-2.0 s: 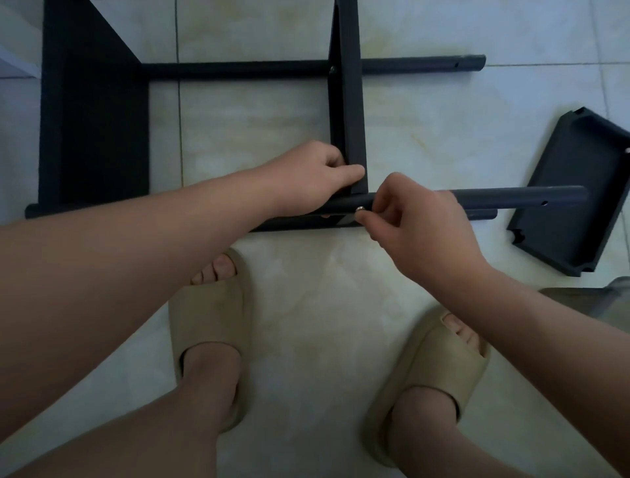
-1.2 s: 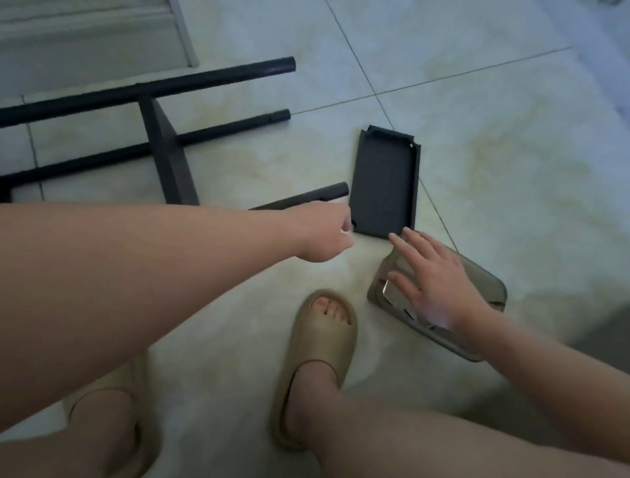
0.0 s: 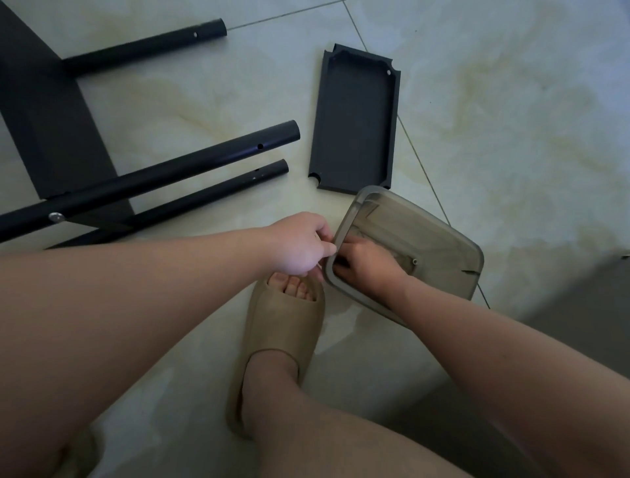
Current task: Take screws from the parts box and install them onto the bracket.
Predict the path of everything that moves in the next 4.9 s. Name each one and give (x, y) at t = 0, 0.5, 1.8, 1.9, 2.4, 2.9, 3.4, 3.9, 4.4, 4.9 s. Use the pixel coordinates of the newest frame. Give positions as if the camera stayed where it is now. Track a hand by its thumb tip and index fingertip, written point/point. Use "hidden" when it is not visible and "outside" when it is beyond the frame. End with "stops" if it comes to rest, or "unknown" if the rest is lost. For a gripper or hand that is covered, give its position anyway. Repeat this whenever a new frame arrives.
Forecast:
black metal shelf rack: (57, 133) (57, 133) (57, 133) (57, 133) (57, 133) (56, 113) (94, 154) (95, 150) (96, 153) (92, 148)
translucent plastic parts box: (406, 256) (404, 257) (386, 241) stops
silver screw: (56, 217) (56, 217) hidden hidden hidden (53, 217) (60, 293) (52, 294) stops
small silver nut: hidden hidden (368, 229) (351, 195) (39, 159) hidden hidden hidden hidden hidden
left hand: (333, 243)/(333, 246) (332, 243)/(332, 246) (320, 190)/(324, 219) (307, 157)/(321, 197) (19, 89)/(56, 135) (47, 131)/(16, 160) (73, 215)/(33, 226) (74, 216)/(24, 230) (39, 247)/(64, 237) (53, 224)/(67, 230)
right hand: (332, 264)/(328, 258) (339, 270)/(329, 256) (370, 232)/(370, 225) (358, 205)/(355, 194) (24, 129)/outside (43, 226)/(90, 204) (50, 302)/(102, 275) (52, 294)/(49, 169) (57, 290)/(49, 168) (51, 288)/(49, 167)

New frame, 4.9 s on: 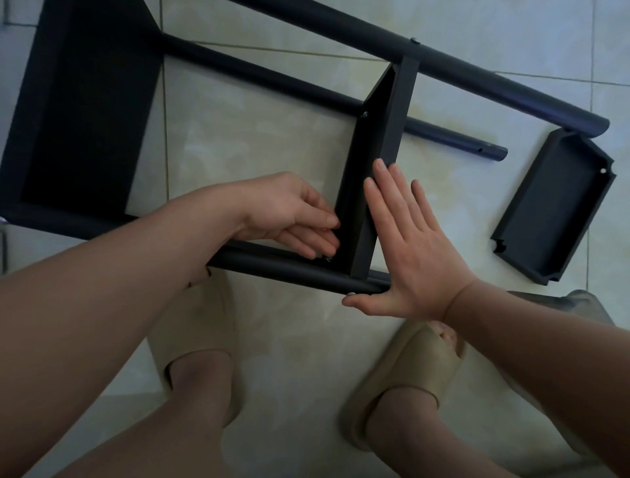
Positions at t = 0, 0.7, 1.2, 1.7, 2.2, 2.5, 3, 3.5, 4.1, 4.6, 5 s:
left hand: (336, 221)/(336, 227) (334, 218)/(339, 232) (340, 259)/(347, 260) (342, 255)/(351, 257) (342, 265)/(345, 267) stops

